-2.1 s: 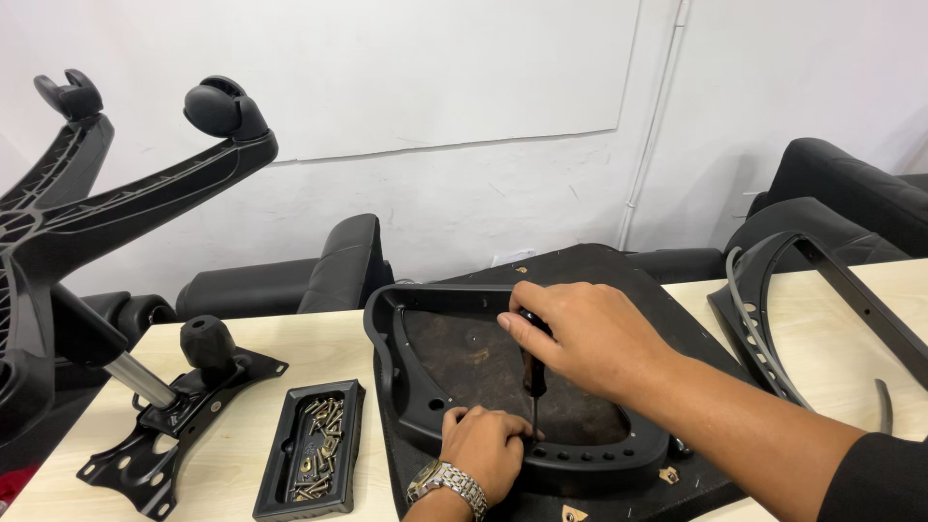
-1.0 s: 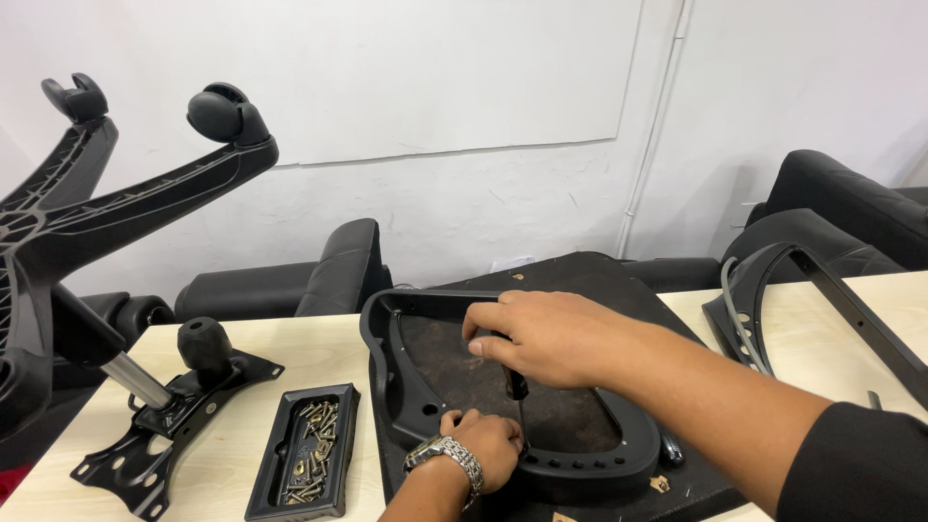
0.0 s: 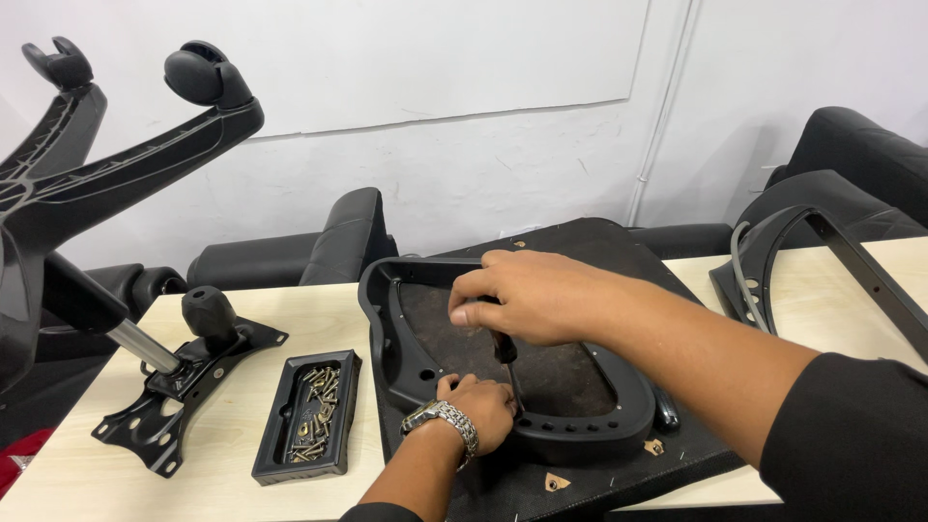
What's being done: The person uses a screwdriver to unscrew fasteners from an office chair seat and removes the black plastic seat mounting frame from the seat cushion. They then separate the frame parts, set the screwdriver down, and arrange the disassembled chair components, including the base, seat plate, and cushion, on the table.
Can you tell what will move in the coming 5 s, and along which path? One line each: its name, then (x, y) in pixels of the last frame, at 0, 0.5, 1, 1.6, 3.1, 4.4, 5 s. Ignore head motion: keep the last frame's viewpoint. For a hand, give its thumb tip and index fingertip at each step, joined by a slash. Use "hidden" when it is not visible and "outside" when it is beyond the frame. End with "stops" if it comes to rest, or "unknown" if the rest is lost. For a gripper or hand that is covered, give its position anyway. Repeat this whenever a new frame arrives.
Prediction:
right hand: (463, 320)/(473, 318) (477, 281)/(467, 270) (465, 284)/(494, 275) (494, 306)/(494, 295) (473, 306)/(478, 290) (495, 300)/(502, 285) (500, 327)/(490, 297)

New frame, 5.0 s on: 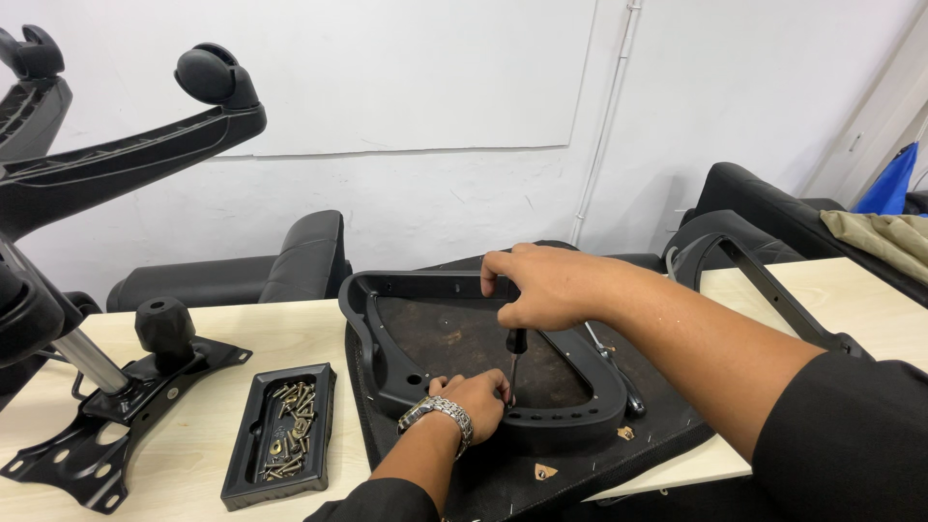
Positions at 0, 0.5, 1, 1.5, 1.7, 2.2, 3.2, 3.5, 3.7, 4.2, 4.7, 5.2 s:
black-handled screwdriver: (516, 339) (524, 333) (564, 315) (557, 384) (558, 377) (581, 373) (563, 353) (559, 363) (556, 370) (559, 362) (553, 360) (552, 355)
black plastic chair frame with holes: (410, 386) (412, 388) (411, 385) (412, 392) (423, 384) (421, 383) (394, 361) (391, 362) (390, 360) (385, 352) stops
left hand: (494, 410)/(508, 407) (505, 407)/(508, 411) (497, 398)/(501, 406) (493, 394)/(483, 397) (486, 385)/(492, 383) (562, 482)/(521, 431) (570, 478)/(535, 441) (569, 481)/(535, 437) (565, 492)/(529, 454) (513, 426)/(532, 403) (500, 406)/(523, 371) (518, 397)/(512, 382)
right hand: (513, 322)/(499, 296) (519, 302)/(514, 287) (580, 285)/(577, 274) (586, 414)/(567, 379) (586, 415)/(569, 381) (595, 405)/(595, 377) (550, 315)/(559, 287) (545, 331)/(552, 306) (556, 352)/(544, 340) (538, 321)/(530, 299) stops

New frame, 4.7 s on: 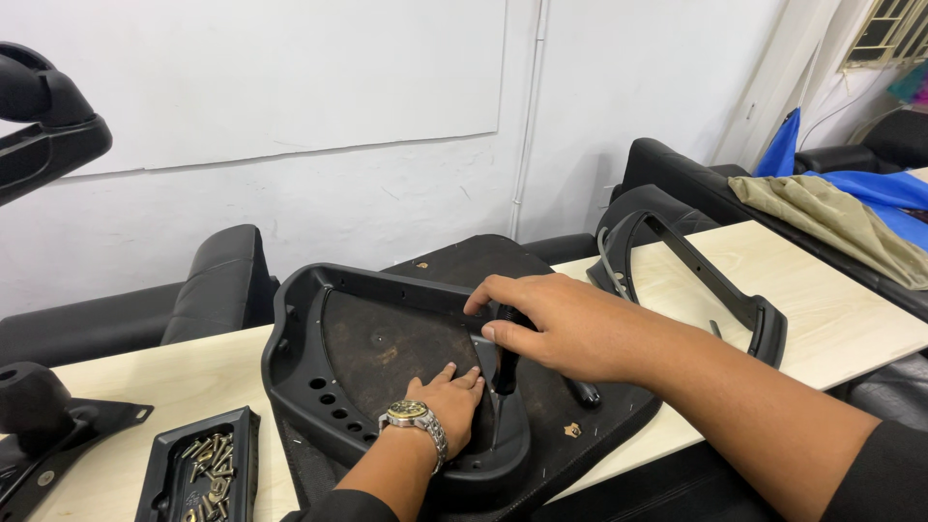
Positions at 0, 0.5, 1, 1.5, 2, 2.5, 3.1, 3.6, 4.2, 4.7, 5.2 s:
left hand: (460, 418)/(480, 376) (477, 405)/(470, 389) (449, 374)/(449, 373) (449, 415)/(459, 405) (521, 495)/(485, 444) (519, 499)/(487, 447) stops
right hand: (480, 335)/(471, 315) (482, 328)/(477, 313) (486, 330)/(482, 316) (483, 334)/(469, 310) (486, 350)/(460, 326) (488, 351)/(484, 319) (489, 334)/(493, 326) (487, 344)/(466, 311) (498, 331)/(497, 316) (493, 330)/(501, 317) (497, 352)/(479, 317)

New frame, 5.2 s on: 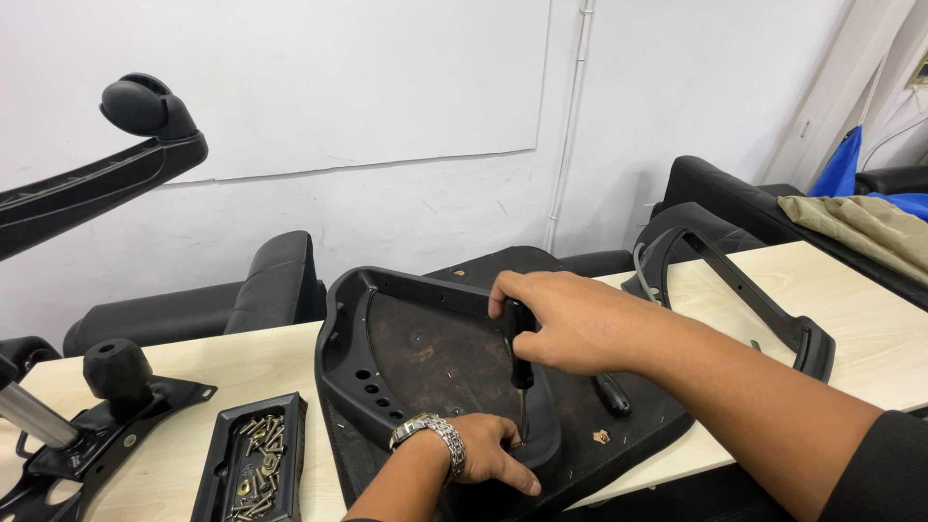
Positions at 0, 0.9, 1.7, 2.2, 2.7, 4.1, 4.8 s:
black-handled screwdriver: (521, 370) (529, 374) (542, 357) (544, 363) (548, 377) (552, 385) (554, 386)
left hand: (535, 493)/(510, 451) (519, 451)/(520, 438) (527, 440)/(512, 441) (524, 440)/(515, 441) (532, 437)/(520, 433) (527, 442)/(515, 442) (523, 415)/(511, 408)
right hand: (525, 349)/(509, 317) (536, 356)/(498, 337) (549, 344)/(518, 319) (542, 353)/(530, 327) (540, 352)/(551, 341) (547, 361)/(556, 354) (548, 362)/(554, 352)

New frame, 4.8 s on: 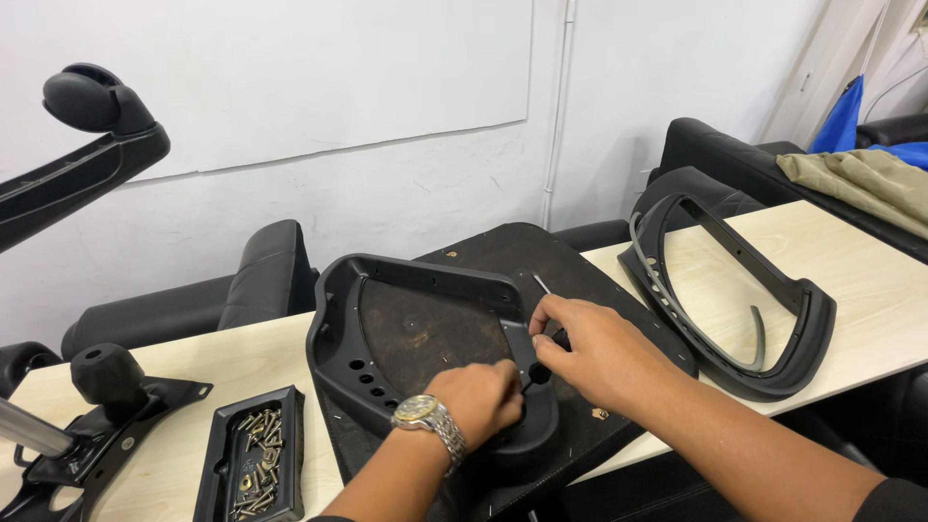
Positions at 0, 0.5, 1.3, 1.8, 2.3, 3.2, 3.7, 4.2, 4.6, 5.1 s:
black-handled screwdriver: (541, 370) (534, 376) (546, 359) (546, 293) (561, 312) (524, 339) (512, 354) (488, 357) (472, 368) (457, 380)
black plastic chair frame with holes: (357, 376) (357, 376) (351, 370) (355, 367) (384, 318) (413, 305) (405, 310) (365, 323) (342, 330) (342, 332)
left hand: (515, 399)/(502, 392) (429, 353)/(429, 357) (552, 433)/(515, 440) (545, 492)/(501, 461) (508, 446)/(465, 419) (529, 434)/(487, 409) (520, 450)/(479, 419) (512, 453)/(474, 427) (503, 462)/(472, 426) (474, 481)/(456, 427)
right hand: (533, 345)/(541, 335) (530, 365)/(544, 367) (539, 362)/(550, 329) (547, 297)/(568, 281) (549, 316)/(558, 285) (519, 340)/(517, 308) (519, 353)/(507, 323) (464, 336)/(485, 334) (448, 345)/(437, 318) (443, 345)/(430, 315)

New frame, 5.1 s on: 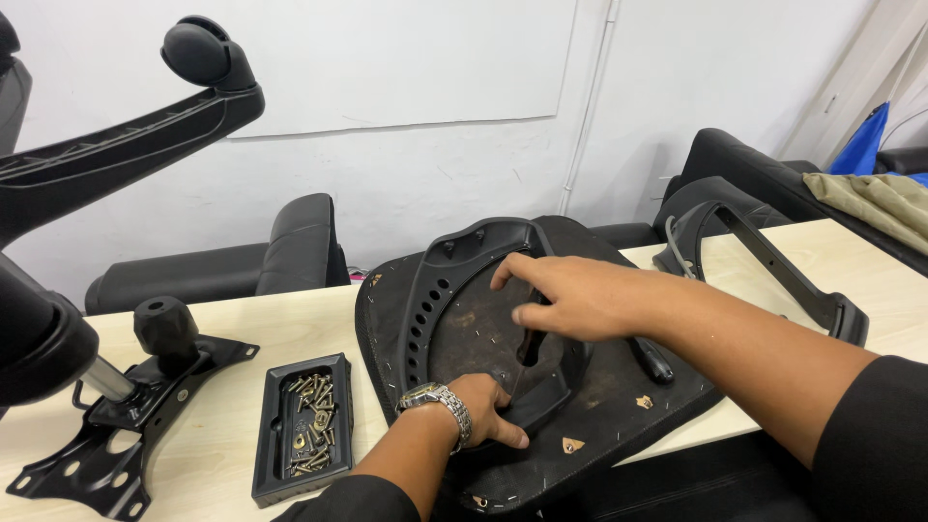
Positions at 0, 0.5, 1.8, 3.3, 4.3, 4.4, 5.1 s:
black-handled screwdriver: (529, 348) (528, 344) (553, 343) (562, 341) (557, 307) (554, 304) (615, 294)
left hand: (524, 449)/(500, 401) (542, 447)/(502, 417) (543, 425)/(501, 406) (544, 426)/(500, 407) (528, 386)/(506, 382) (519, 380)/(507, 389) (480, 341)/(480, 337)
right hand: (521, 313)/(501, 286) (530, 335)/(510, 300) (547, 319)/(531, 299) (557, 315)/(525, 284) (567, 283)/(549, 263) (570, 281)/(554, 261) (630, 290)/(622, 270)

